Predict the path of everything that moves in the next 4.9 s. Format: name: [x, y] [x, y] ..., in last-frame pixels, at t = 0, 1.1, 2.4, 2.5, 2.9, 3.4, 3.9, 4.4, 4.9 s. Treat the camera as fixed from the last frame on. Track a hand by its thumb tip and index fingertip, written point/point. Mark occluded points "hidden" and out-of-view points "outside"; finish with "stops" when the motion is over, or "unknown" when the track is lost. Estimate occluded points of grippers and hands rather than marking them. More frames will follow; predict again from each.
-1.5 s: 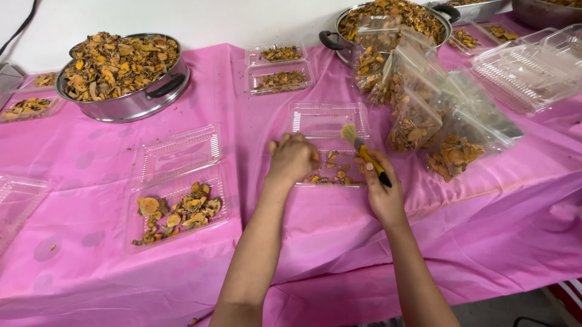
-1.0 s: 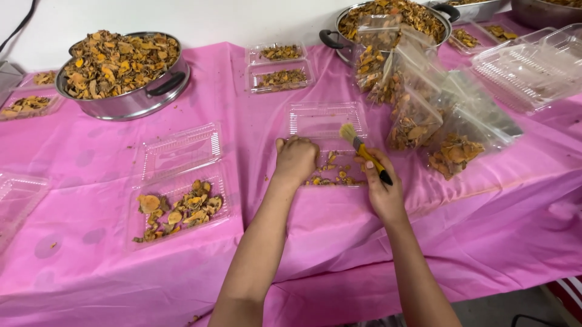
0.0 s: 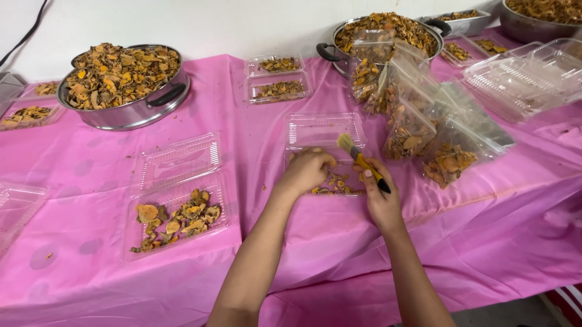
yellow-handled paintbrush: [363, 162] [382, 157] [380, 158] [382, 157] [381, 159] [380, 159] [380, 159] [379, 160] [370, 169]
elongated dried turmeric slice: hidden hidden hidden hidden hidden hidden [342, 173] [348, 181] [327, 156]
left hand: [327, 166]/[334, 167] [352, 173]/[351, 167] [364, 183]/[358, 177] [361, 179]/[356, 175] [333, 178]/[333, 176] [336, 187]/[336, 183] [337, 177]/[338, 177] [346, 186]/[346, 184] [329, 153]/[331, 144]
right hand: [368, 168]/[364, 158] [394, 165]/[388, 154] [393, 165]/[386, 156] [395, 165]/[387, 155] [395, 167]/[387, 158] [395, 166]/[387, 157] [394, 166]/[386, 158] [392, 166]/[386, 157] [383, 182]/[376, 168]

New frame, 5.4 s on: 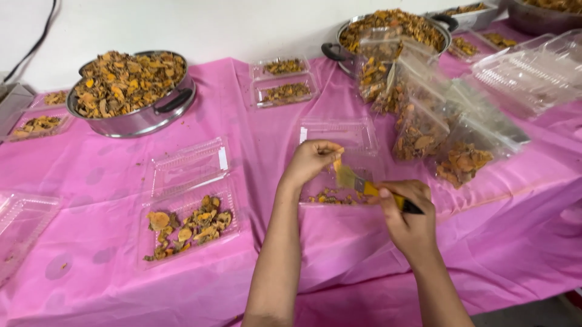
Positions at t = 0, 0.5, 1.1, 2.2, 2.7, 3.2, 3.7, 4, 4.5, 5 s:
yellow-handled paintbrush: [375, 190] [398, 156] [399, 162] [385, 163] stops
elongated dried turmeric slice: [338, 159] [339, 160] [229, 137] hidden hidden hidden hidden hidden hidden hidden
left hand: [342, 155]/[343, 145] [343, 155]/[344, 146] [228, 127]/[226, 116] [318, 169]/[316, 169] [334, 181]/[328, 175] [346, 174]/[343, 166] [342, 182]/[339, 183] [373, 187]/[364, 177] [364, 195]/[367, 184] [373, 195]/[366, 186]
right hand: [381, 192]/[377, 187] [422, 157]/[404, 153] [428, 160]/[406, 159] [407, 162]/[390, 158] stops

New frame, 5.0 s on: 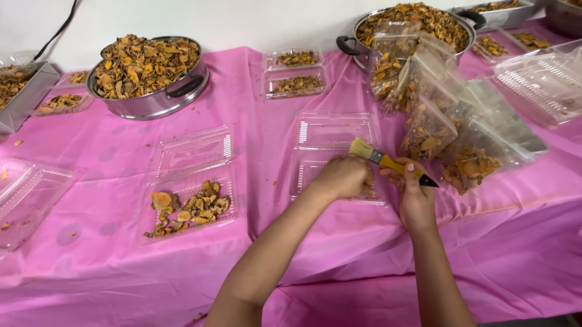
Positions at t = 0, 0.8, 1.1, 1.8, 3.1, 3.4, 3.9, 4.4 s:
yellow-handled paintbrush: [391, 163] [393, 164] [393, 162] [397, 168] [407, 180] [388, 176] [381, 172] [375, 173]
left hand: [373, 194]/[368, 185] [378, 197]/[380, 195] [345, 181]/[346, 178] [345, 194]/[345, 192] [201, 184]/[205, 174] [255, 201]/[262, 194] [329, 214]/[325, 203] [332, 176]/[341, 170]
right hand: [411, 161]/[396, 158] [412, 161]/[395, 157] [414, 161]/[397, 157] [417, 168]/[403, 162] [410, 184]/[407, 177] [392, 186]/[390, 171] [384, 183]/[382, 167] [376, 188]/[375, 171]

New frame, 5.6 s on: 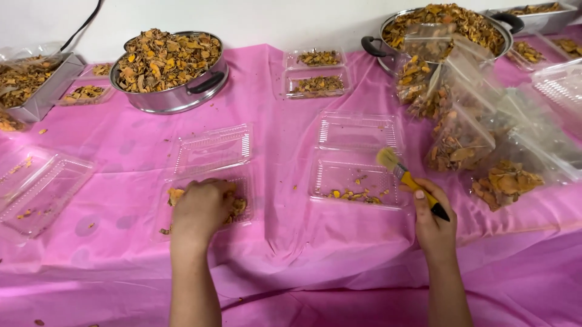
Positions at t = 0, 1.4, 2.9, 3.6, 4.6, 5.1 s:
yellow-handled paintbrush: [411, 183] [407, 185] [393, 200] [405, 189] [415, 175] [418, 177]
pinch of dried turmeric bits: hidden [379, 204] [357, 154] [356, 154] hidden hidden
left hand: [232, 202]/[232, 197] [375, 212]/[393, 208] [359, 160]/[366, 149] [359, 163]/[367, 151] [336, 192]/[339, 180] [368, 188]/[374, 181]
right hand: [422, 192]/[418, 181] [416, 194]/[414, 183] [399, 207]/[398, 199] [414, 199]/[411, 187] [438, 184]/[427, 176] [436, 182]/[424, 175]

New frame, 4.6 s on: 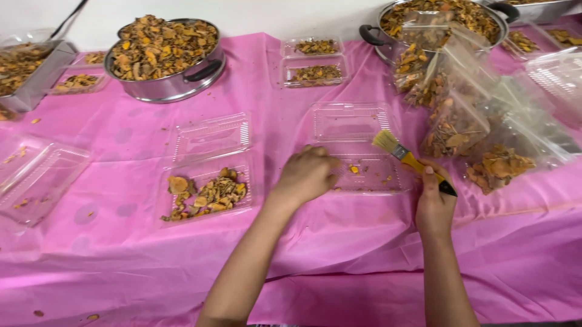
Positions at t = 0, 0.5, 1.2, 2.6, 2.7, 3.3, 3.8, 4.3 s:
yellow-handled paintbrush: [413, 162] [416, 163] [416, 162] [415, 161] [416, 161] [415, 162] [415, 163] [419, 177]
small dried turmeric piece: hidden hidden hidden [360, 188] [360, 188] [360, 188] [364, 192] [361, 153]
left hand: [335, 179]/[338, 168] [366, 175]/[372, 168] [383, 187]/[387, 184] [341, 195]/[349, 187] [347, 194]/[354, 187] [353, 197]/[370, 176] [362, 197]/[363, 195] [358, 156]/[364, 148]
right hand: [435, 170]/[424, 163] [434, 168]/[422, 161] [434, 166]/[421, 161] [435, 166]/[425, 159] [434, 167]/[424, 159] [433, 166]/[423, 159] [431, 167]/[421, 160] [434, 196]/[428, 181]

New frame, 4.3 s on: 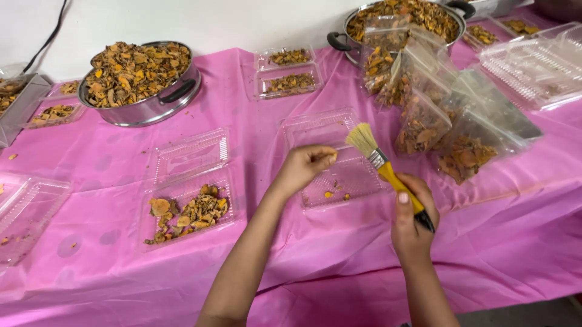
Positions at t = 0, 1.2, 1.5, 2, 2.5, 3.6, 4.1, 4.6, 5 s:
yellow-handled paintbrush: [388, 174] [391, 164] [388, 165] stops
tiny dried turmeric piece: [346, 196] [346, 196] [346, 196] [346, 196] [346, 196] [346, 196] [346, 196] [347, 199] [345, 181]
left hand: [333, 159]/[338, 151] [200, 204]/[206, 201] [316, 199]/[320, 188] [337, 197]/[338, 195] [340, 193]/[337, 193] [326, 200]/[325, 199] [346, 198]/[359, 189] [346, 203]/[350, 203] [345, 184]/[347, 182]
right hand: [403, 192]/[398, 177] [405, 167]/[399, 161] [399, 170]/[393, 162] [398, 170]/[393, 161] stops

